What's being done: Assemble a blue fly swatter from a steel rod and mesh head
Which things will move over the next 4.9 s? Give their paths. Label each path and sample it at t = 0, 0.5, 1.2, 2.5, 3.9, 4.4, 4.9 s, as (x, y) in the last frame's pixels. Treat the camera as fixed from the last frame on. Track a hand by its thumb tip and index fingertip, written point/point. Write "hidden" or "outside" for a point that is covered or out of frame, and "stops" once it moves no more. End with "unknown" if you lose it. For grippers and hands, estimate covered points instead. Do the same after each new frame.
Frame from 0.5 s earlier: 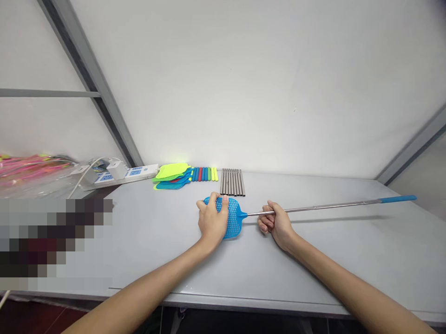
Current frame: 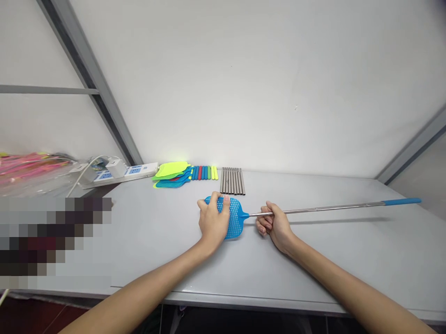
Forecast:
blue fly swatter with steel rod: (300, 211) (301, 212) (306, 207) stops
left hand: (226, 196)/(223, 198) (229, 198)/(225, 198) (236, 202)/(228, 194) (242, 208)/(229, 194) (234, 194)/(229, 193) (237, 202)/(229, 194) (240, 206)/(229, 193)

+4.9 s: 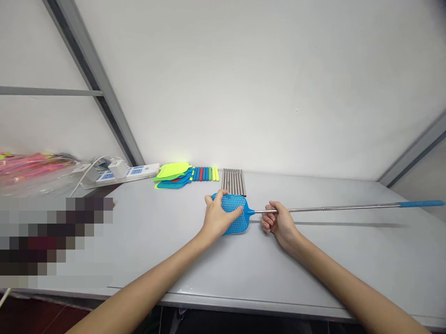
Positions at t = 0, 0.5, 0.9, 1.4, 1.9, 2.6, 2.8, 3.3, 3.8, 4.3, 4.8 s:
blue fly swatter with steel rod: (307, 210) (307, 210) (308, 209) (308, 208) (308, 209) (307, 208) (307, 208) (307, 207) (306, 206) (306, 202) (300, 197)
left hand: (241, 207)/(230, 194) (242, 209)/(229, 194) (244, 214)/(231, 195) (244, 218)/(231, 195) (246, 224)/(232, 194) (245, 231)/(234, 195) (244, 231)/(234, 194) (240, 233)/(232, 195) (241, 234)/(233, 196) (235, 239)/(231, 194) (230, 235)/(227, 193)
right hand: (269, 203)/(276, 218) (270, 203)/(276, 218) (271, 203)/(278, 218) (270, 203)/(277, 217) (270, 203)/(277, 216) (270, 202)/(277, 216) (269, 202)/(277, 216) (269, 203)/(277, 215) (269, 202)/(277, 214) (270, 199)/(274, 209) (290, 191)/(291, 192)

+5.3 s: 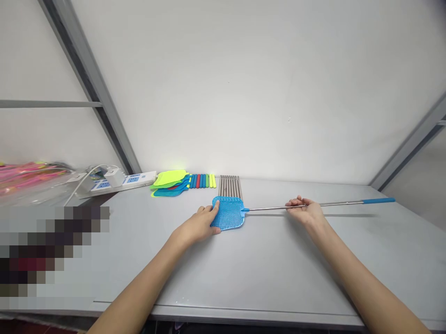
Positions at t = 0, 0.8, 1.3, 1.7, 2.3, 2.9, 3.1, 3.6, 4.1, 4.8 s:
blue fly swatter with steel rod: (293, 207) (291, 210) (290, 210) (291, 209) (287, 206) (286, 207) (285, 209) (286, 214) stops
left hand: (220, 229)/(220, 201) (222, 248)/(220, 206) (232, 231)/(223, 210) (218, 208)/(213, 212) (213, 188)/(212, 204) (220, 188)/(227, 195) (229, 196)/(236, 199) (231, 205)/(235, 206) (230, 205)/(231, 206) (231, 207)/(230, 209)
right hand: (301, 202)/(302, 198) (297, 203)/(301, 201) (298, 203)/(302, 202) (299, 202)/(305, 202) (301, 203)/(306, 200) (299, 202)/(306, 203) (298, 203)/(305, 209) (297, 206)/(302, 215) stops

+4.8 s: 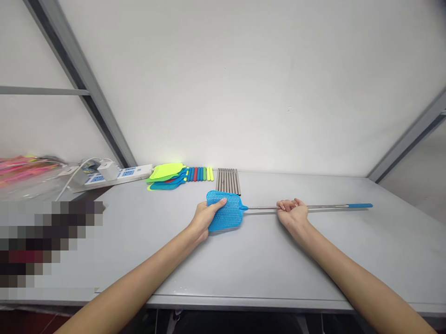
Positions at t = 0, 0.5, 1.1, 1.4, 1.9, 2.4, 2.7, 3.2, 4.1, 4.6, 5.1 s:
left hand: (228, 200)/(227, 202) (229, 200)/(228, 203) (230, 201)/(228, 203) (231, 202)/(230, 204) (227, 195)/(223, 193) (220, 189)/(212, 178) (219, 190)/(212, 181) (220, 197)/(213, 189) (223, 198)/(217, 191) (221, 195)/(214, 187) (219, 193)/(213, 185)
right hand: (293, 201)/(298, 209) (292, 201)/(297, 209) (291, 202)/(296, 210) (290, 201)/(295, 210) (287, 200)/(293, 206) (293, 194)/(296, 197) (294, 197)/(299, 202) (294, 199)/(299, 207) (293, 201)/(298, 209) (290, 201)/(296, 207) (289, 200)/(295, 206)

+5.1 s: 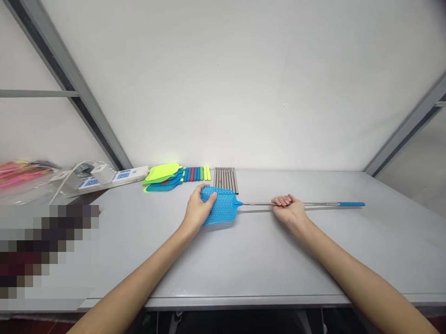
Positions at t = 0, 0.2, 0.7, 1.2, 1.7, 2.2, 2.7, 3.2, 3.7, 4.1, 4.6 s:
blue fly swatter with steel rod: (280, 204) (280, 204) (265, 199) (264, 200) (265, 202) (270, 201) (259, 202) (254, 201) (243, 209) (237, 216) (240, 216)
left hand: (216, 193)/(210, 185) (216, 193)/(209, 186) (201, 184)/(192, 175) (197, 185)/(189, 187) (199, 193)/(190, 200) (218, 205)/(213, 197) (230, 212)/(234, 200) (234, 212)/(232, 217) (230, 212)/(224, 216) (228, 216)/(226, 221) (241, 218)/(236, 225)
right hand: (287, 197)/(292, 203) (286, 197)/(291, 203) (267, 195)/(267, 197) (264, 197)/(264, 197) (263, 198)/(264, 199) (261, 199)/(263, 199) (257, 197)/(257, 201) (270, 184)/(265, 187) (282, 189)/(289, 192) (276, 197)/(282, 204) (279, 192)/(286, 200)

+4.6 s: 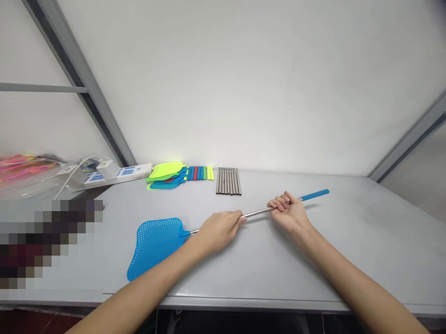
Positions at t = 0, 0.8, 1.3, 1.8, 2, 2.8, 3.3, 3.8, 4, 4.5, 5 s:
blue fly swatter with steel rod: (243, 216) (241, 224) (242, 220) (244, 220) (241, 221) (243, 221) (251, 208) (246, 210) (244, 212) (247, 215) (246, 217)
left hand: (245, 219)/(239, 226) (247, 224)/(239, 234) (248, 220)/(240, 231) (246, 221)/(237, 232) (243, 221)/(235, 233) (247, 219)/(239, 234) (241, 212)/(232, 219) (236, 211)/(227, 221) (236, 212)/(226, 223) (236, 214)/(230, 223) (237, 217)/(232, 226)
right hand: (284, 193)/(290, 203) (282, 201)/(288, 213) (282, 197)/(287, 210) (286, 195)/(292, 209) (285, 196)/(289, 212) (284, 196)/(288, 213) (295, 190)/(300, 204) (292, 194)/(297, 207) (290, 197)/(295, 210) (289, 199)/(293, 212) (286, 201)/(291, 213)

